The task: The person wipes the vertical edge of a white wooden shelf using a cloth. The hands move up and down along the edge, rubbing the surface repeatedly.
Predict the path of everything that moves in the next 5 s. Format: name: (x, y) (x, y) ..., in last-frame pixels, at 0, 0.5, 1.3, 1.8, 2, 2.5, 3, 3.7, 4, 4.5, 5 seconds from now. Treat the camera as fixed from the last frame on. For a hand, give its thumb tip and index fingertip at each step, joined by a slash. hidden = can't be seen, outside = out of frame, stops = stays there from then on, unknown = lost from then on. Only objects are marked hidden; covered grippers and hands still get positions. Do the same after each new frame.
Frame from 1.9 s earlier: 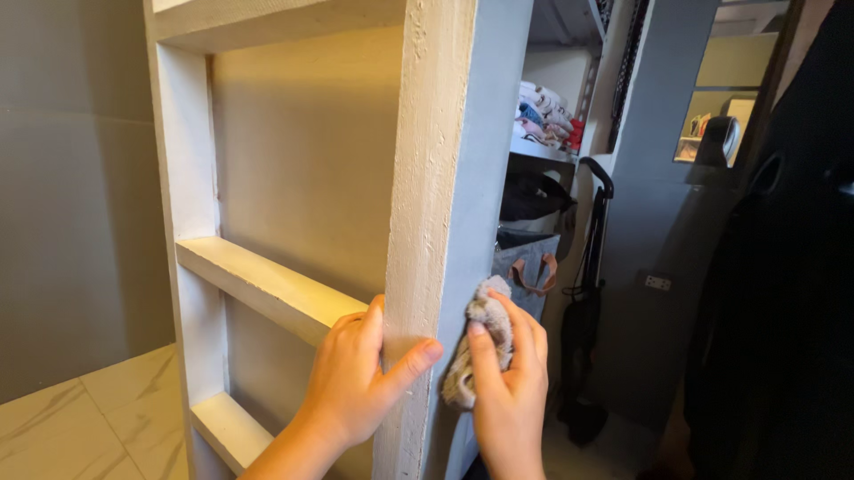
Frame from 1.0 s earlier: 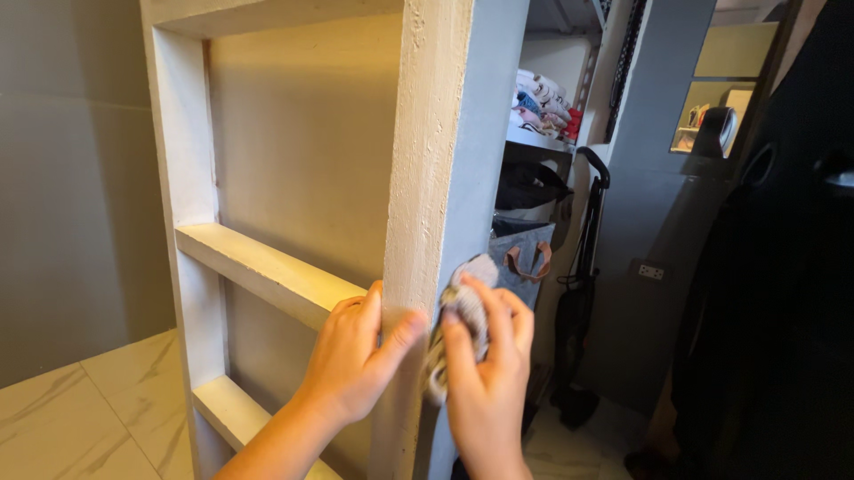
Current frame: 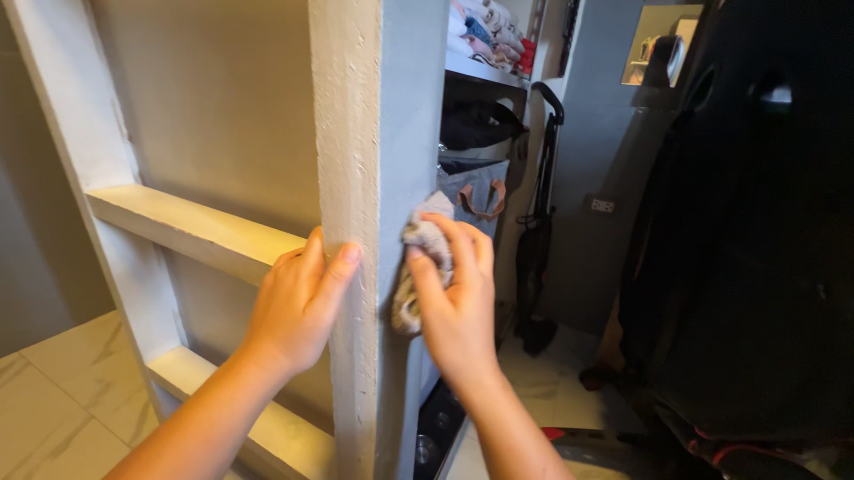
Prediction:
gray cleaning cloth: (424, 257) (410, 286) (408, 290) (417, 293) (420, 261) (411, 300) (425, 283) (389, 306) (395, 282) (394, 257) (405, 318)
left hand: (353, 249)/(346, 247) (352, 254)/(344, 252) (358, 257)/(339, 260) (358, 255)/(342, 254) (355, 260)/(349, 252) (355, 262)/(346, 252) (356, 263)/(346, 253) (341, 257)/(337, 278) (343, 259)/(333, 283) (353, 288)/(339, 239) (357, 308)/(332, 259)
right hand: (417, 253)/(426, 220) (402, 303)/(406, 264) (401, 304)/(405, 263) (405, 296)/(414, 259) (410, 265)/(423, 229) (400, 310)/(405, 265) (415, 280)/(419, 244) (380, 358)/(361, 306) (395, 334)/(372, 282) (384, 313)/(368, 254) (383, 369)/(374, 309)

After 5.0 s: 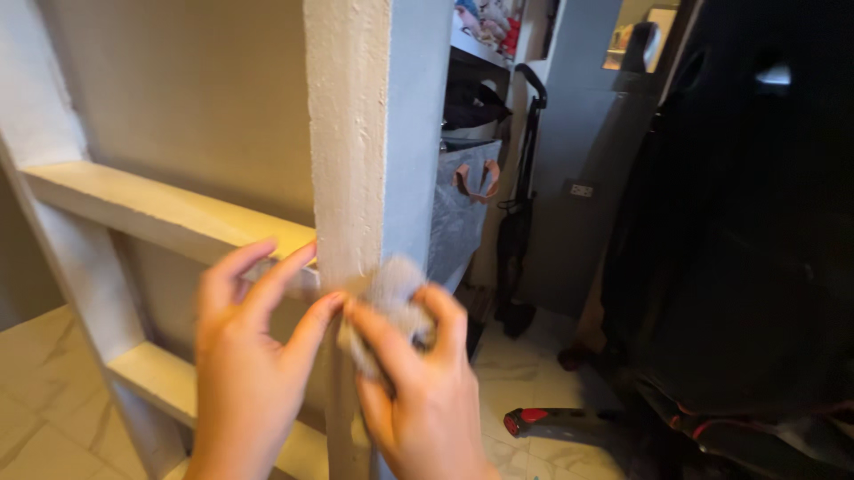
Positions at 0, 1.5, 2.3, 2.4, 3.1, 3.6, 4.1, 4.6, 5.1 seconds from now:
gray cleaning cloth: (387, 309) (312, 314) (304, 339) (306, 327) (333, 285) (301, 284) (360, 314) (399, 311) (407, 330)
left hand: (333, 301)/(303, 247) (341, 344)/(291, 304) (318, 355)/(276, 318) (317, 352)/(280, 304) (343, 311)/(309, 255) (314, 313)/(272, 257) (315, 324)/(325, 266) (341, 306)/(308, 223) (353, 324)/(301, 220)
right hand: (364, 366)/(352, 300) (374, 330)/(399, 268) (378, 329)/(399, 272) (373, 330)/(397, 271) (383, 327)/(397, 268) (381, 338)/(408, 278) (393, 346)/(386, 292) (372, 325)/(427, 271) (400, 321)/(433, 282)

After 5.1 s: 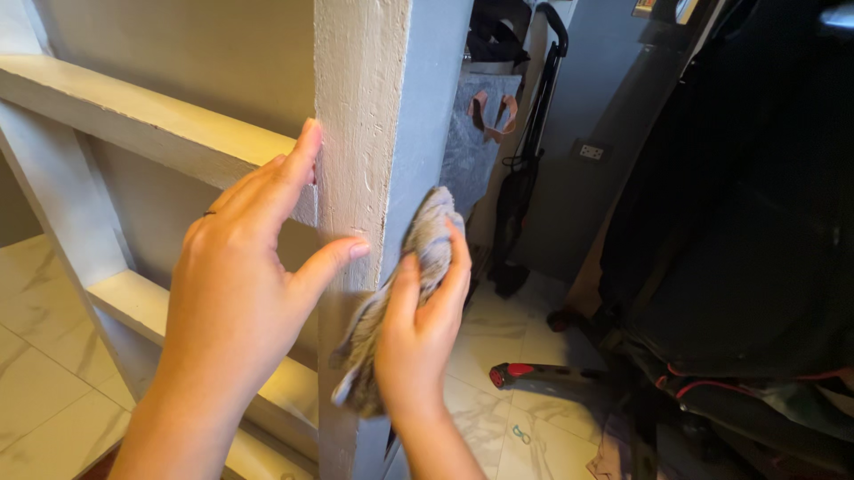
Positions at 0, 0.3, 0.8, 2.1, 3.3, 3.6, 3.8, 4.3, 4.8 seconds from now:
gray cleaning cloth: (416, 264) (412, 246) (418, 266) (355, 227) (333, 261) (349, 192) (335, 279) (348, 273) (355, 238)
left hand: (361, 248)/(311, 118) (360, 248)/(315, 120) (363, 249)/(316, 124) (312, 205)/(316, 150) (274, 182)/(322, 152) (288, 199)/(319, 153) (289, 201)/(314, 150) (315, 200)/(313, 149) (279, 182)/(317, 152)
right hand: (410, 254)/(448, 215) (394, 267)/(435, 214) (409, 256)/(447, 213) (360, 289)/(336, 258) (332, 299)/(298, 267) (349, 257)/(320, 213) (334, 319)/(304, 290) (335, 304)/(317, 283) (363, 302)/(330, 246)

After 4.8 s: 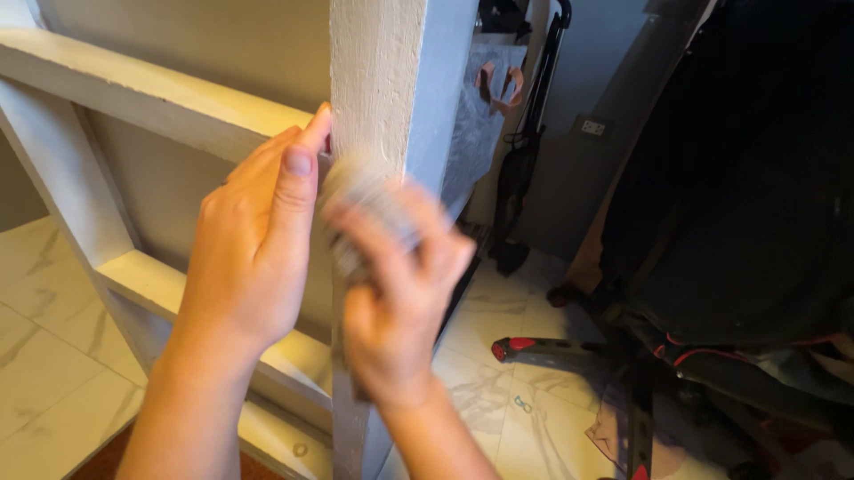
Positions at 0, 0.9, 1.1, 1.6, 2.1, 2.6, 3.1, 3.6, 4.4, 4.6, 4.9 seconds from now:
gray cleaning cloth: (366, 211) (437, 192) (424, 238) (427, 241) (405, 191) (361, 200) (343, 197) (344, 206) (342, 250) (351, 190) (352, 238)
left hand: (293, 148)/(327, 121) (371, 222)/(322, 111) (374, 224)/(322, 112) (372, 224)/(319, 113) (346, 219)/(314, 110) (349, 245)/(344, 156) (387, 246)/(291, 151) (347, 257)/(307, 171) (342, 288)/(330, 204) (337, 266)/(323, 172) (351, 276)/(332, 191)
right hand: (374, 276)/(342, 218) (420, 212)/(450, 156) (408, 246)/(437, 189) (430, 209)/(455, 169) (384, 240)/(384, 168) (365, 244)/(374, 176) (401, 265)/(380, 226) (408, 249)/(412, 198) (409, 247)/(406, 198) stops

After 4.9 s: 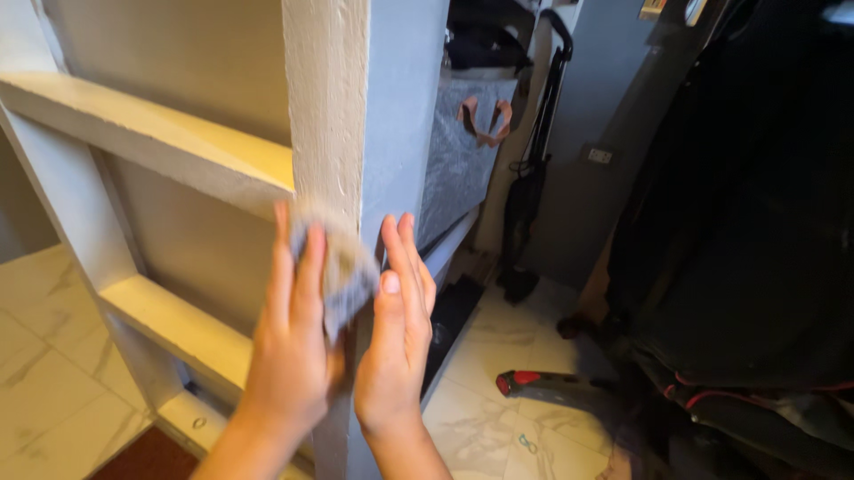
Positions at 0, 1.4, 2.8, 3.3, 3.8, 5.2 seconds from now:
gray cleaning cloth: (336, 271) (337, 258) (375, 342) (400, 351) (405, 278) (405, 307)
left hand: (337, 308)/(313, 224) (331, 301)/(318, 213) (352, 277)/(284, 136) (361, 278)/(285, 162) (371, 282)/(293, 253) (353, 275)/(332, 285)
right hand: (391, 280)/(392, 226) (385, 279)/(395, 222) (379, 337)/(425, 280) (393, 346)/(433, 302) (400, 272)/(448, 220) (397, 323)/(434, 267)

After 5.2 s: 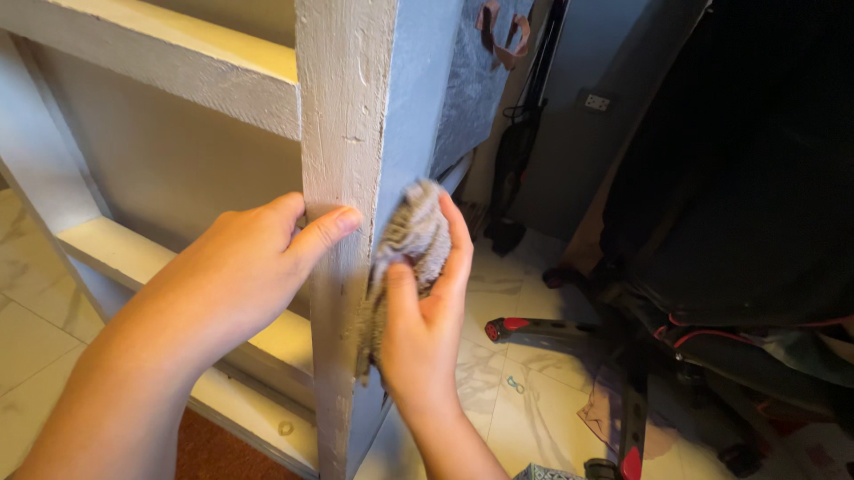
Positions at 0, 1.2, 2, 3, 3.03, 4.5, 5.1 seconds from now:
gray cleaning cloth: (408, 253) (420, 229) (425, 249) (416, 228) (411, 234) (401, 280) (397, 240)
left hand: (350, 217)/(326, 231) (342, 228)/(315, 241) (344, 221)/(311, 239) (350, 224)/(323, 239) (351, 223)/(324, 237) (353, 217)/(318, 239) (348, 245)/(321, 243)
right hand: (399, 271)/(439, 210) (425, 203)/(448, 145) (434, 185)/(453, 144) (409, 243)/(432, 190) (406, 251)/(429, 195) (409, 265)/(424, 209) (395, 253)/(415, 193)

